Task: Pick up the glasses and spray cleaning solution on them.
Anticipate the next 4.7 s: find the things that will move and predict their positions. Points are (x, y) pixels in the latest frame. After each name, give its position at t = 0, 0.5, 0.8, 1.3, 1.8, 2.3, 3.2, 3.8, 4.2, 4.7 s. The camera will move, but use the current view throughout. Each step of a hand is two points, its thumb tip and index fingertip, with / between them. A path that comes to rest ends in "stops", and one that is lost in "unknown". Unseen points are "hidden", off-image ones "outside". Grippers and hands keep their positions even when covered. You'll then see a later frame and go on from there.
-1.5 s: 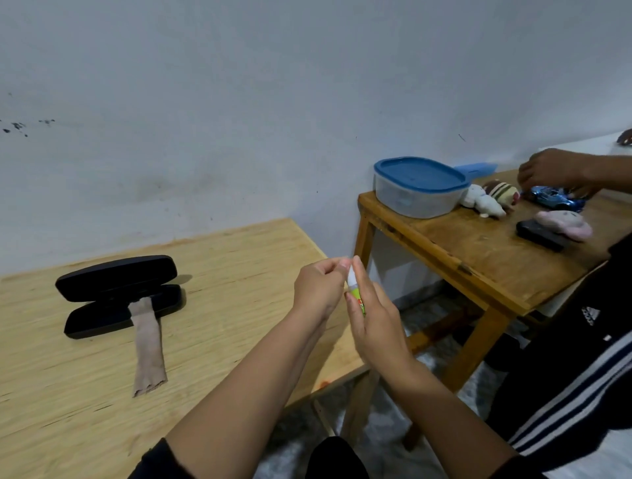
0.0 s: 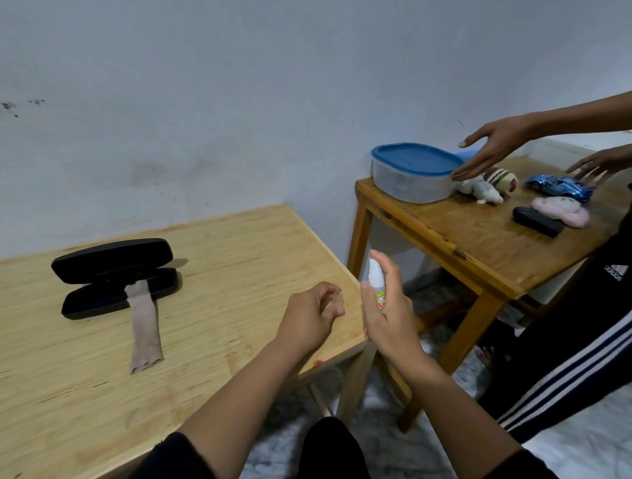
small spray bottle with green label: (377, 283) (346, 271) (267, 248) (37, 288) outside outside (39, 315) (43, 308) (10, 318) (91, 312)
clear-framed glasses: hidden outside outside outside outside outside (72, 293) (83, 288) (91, 280) (57, 266)
left hand: (343, 306)/(341, 289) (291, 272)/(282, 256) (185, 245)/(167, 227) outside outside outside outside outside outside outside
right hand: (360, 280)/(365, 250) (328, 266)/(333, 236) (250, 247)/(251, 213) (7, 294)/(3, 250) outside outside (21, 318)/(12, 297) (30, 312)/(22, 289) outside (82, 280)/(72, 270)

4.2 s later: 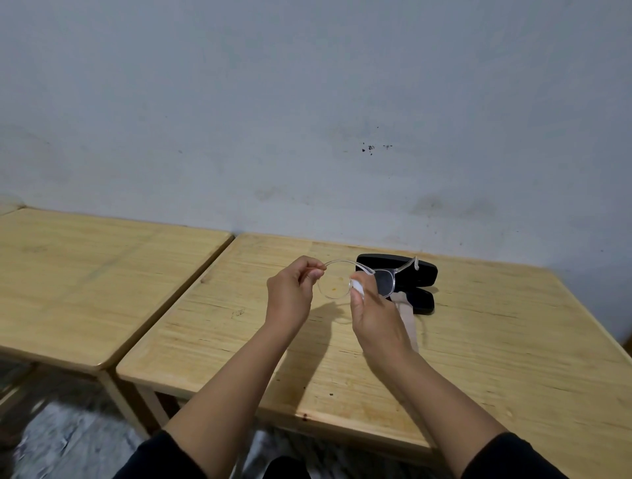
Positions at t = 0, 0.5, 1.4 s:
small spray bottle with green label: (358, 289) (394, 307) (367, 307)
clear-framed glasses: (357, 275) (344, 257) (364, 252)
left hand: (316, 269)/(324, 269) (296, 255)/(305, 252) (315, 251)/(323, 248)
right hand: (352, 289)/(351, 278) (398, 281)/(392, 270) (367, 284)/(362, 268)

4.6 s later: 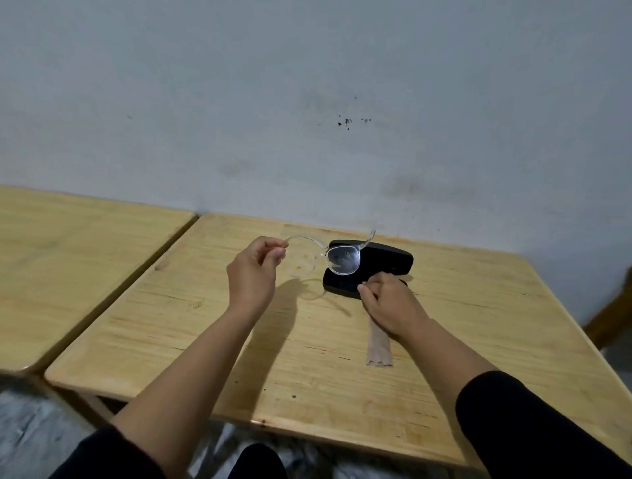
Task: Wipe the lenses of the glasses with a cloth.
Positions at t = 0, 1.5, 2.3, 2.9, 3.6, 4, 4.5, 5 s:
clear-framed glasses: (322, 255) (359, 281) (360, 282) (369, 278) (358, 280) (376, 285) (379, 273) (381, 279)
beige cleaning cloth: (379, 338) (382, 285) (386, 288) (388, 282) (376, 303) (402, 286) (388, 283) (409, 281)
left hand: (278, 247)/(286, 245) (313, 272)/(323, 271) (317, 272)/(326, 272) (324, 269)/(334, 270) (315, 263)/(322, 264) (330, 285)/(339, 289) (328, 279)/(340, 283) (316, 286)/(338, 287)
right hand: (361, 286)/(362, 290) (386, 272)/(389, 274) (388, 282)/(399, 281) (397, 276)/(400, 269) (374, 296)/(368, 290) (412, 280)/(417, 274) (388, 270)/(386, 261) (418, 273)/(422, 273)

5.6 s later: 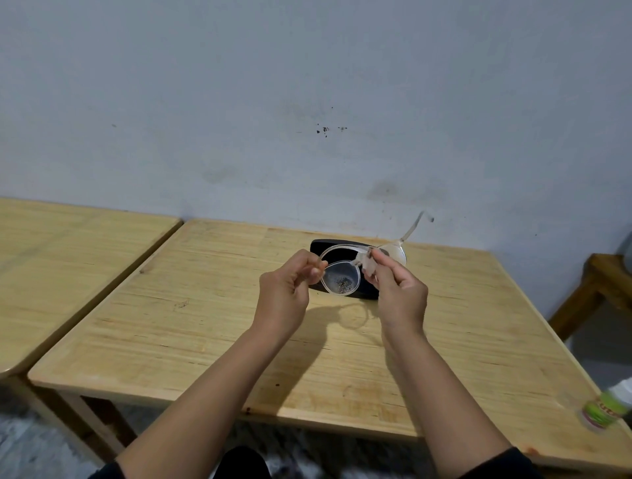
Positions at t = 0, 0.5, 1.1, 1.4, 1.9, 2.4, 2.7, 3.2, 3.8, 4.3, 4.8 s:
clear-framed glasses: (361, 262) (346, 271) (347, 270) (362, 267) (354, 263) (347, 267) (345, 246) (356, 261) (359, 262) (357, 269) (367, 266)
beige cleaning cloth: (368, 263) (353, 282) (363, 273) (379, 260) (358, 265) (366, 293) (360, 286) (348, 287) (347, 283) (336, 294) (343, 288)
left hand: (296, 279)/(319, 274) (289, 267)/(305, 266) (281, 277)/(305, 270) (305, 276)/(321, 274) (295, 269)/(316, 263) (281, 268)/(306, 255) (288, 264)/(306, 255) (301, 271)/(318, 264) (301, 273)/(321, 266) (296, 274)/(318, 265) (308, 280)/(329, 275)
right hand: (374, 264)/(369, 248) (366, 281)/(353, 276) (387, 277)/(378, 266) (395, 267)/(395, 253) (373, 269)/(366, 258) (381, 284)/(370, 286) (371, 286)/(367, 281) (356, 278)/(354, 269) (348, 277)/(358, 265) (336, 289)/(333, 278) (343, 283)/(347, 280)

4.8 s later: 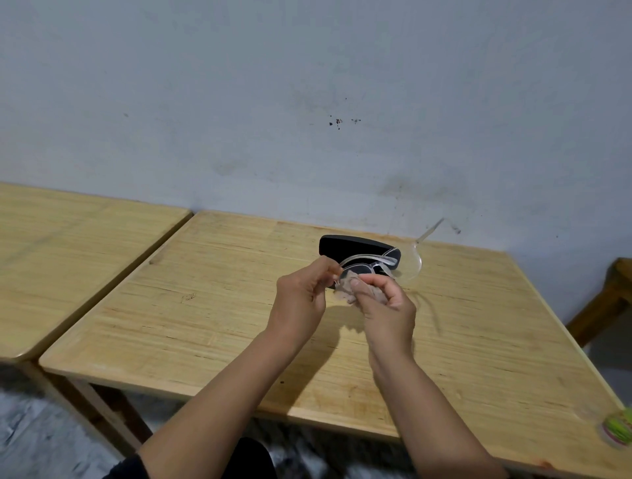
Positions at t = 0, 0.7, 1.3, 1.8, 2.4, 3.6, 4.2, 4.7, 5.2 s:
clear-framed glasses: (377, 265) (382, 266) (393, 268) (396, 265) (380, 258) (386, 257) (381, 271) (369, 269) (388, 265)
beige cleaning cloth: (352, 286) (354, 287) (365, 284) (377, 288) (356, 279) (364, 277) (349, 294) (340, 300) (358, 288)
left hand: (316, 278)/(338, 273) (314, 277)/(338, 267) (324, 277)/(345, 272) (333, 285)/(360, 281) (312, 280)/(335, 275) (318, 291)/(343, 284) (312, 283)/(338, 278) (298, 279)/(324, 273) (326, 290)/(347, 288)
right hand: (352, 282)/(356, 279) (357, 287)/(351, 281) (371, 283)/(366, 270) (363, 279)/(363, 268) (363, 276)/(362, 266) (373, 278)/(375, 264) (348, 282)/(344, 269) (344, 286)/(334, 280) (363, 279)/(365, 266)

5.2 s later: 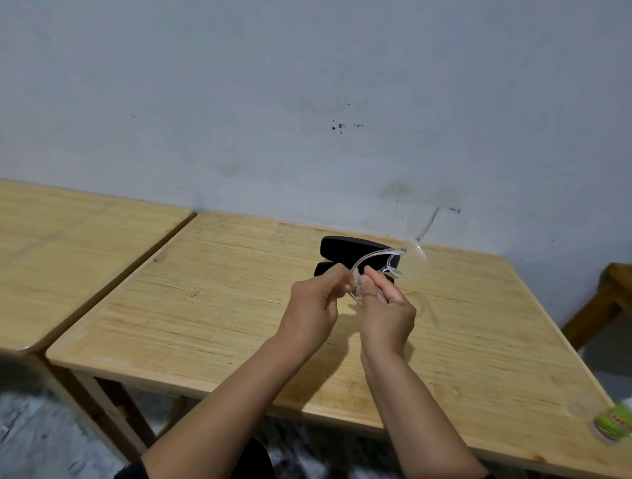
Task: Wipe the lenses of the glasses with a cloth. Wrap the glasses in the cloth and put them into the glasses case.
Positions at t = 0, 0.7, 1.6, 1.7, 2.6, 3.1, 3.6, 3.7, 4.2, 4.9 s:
clear-framed glasses: (388, 265) (362, 268) (208, 270) (196, 271) (204, 280) stops
beige cleaning cloth: (359, 286) (334, 298) (283, 307) (277, 310) (304, 303) (356, 298) (369, 286) (372, 288) (385, 304) (382, 317)
left hand: (328, 288)/(349, 286) (295, 270)/(316, 266) (143, 284)/(153, 280) (140, 296)/(149, 287) (243, 297)/(248, 277) (345, 279)/(351, 284) (370, 278)/(373, 280) (374, 275)/(377, 276) (378, 263)/(377, 268) (370, 273)/(375, 271)
right hand: (364, 278)/(366, 265) (340, 294)/(338, 280) (297, 312)/(295, 299) (290, 315)/(288, 303) (316, 303)/(316, 291) (365, 295)/(366, 287) (370, 285)/(373, 279) (374, 280)/(376, 279) (390, 265)/(386, 266) (382, 275)/(384, 272)

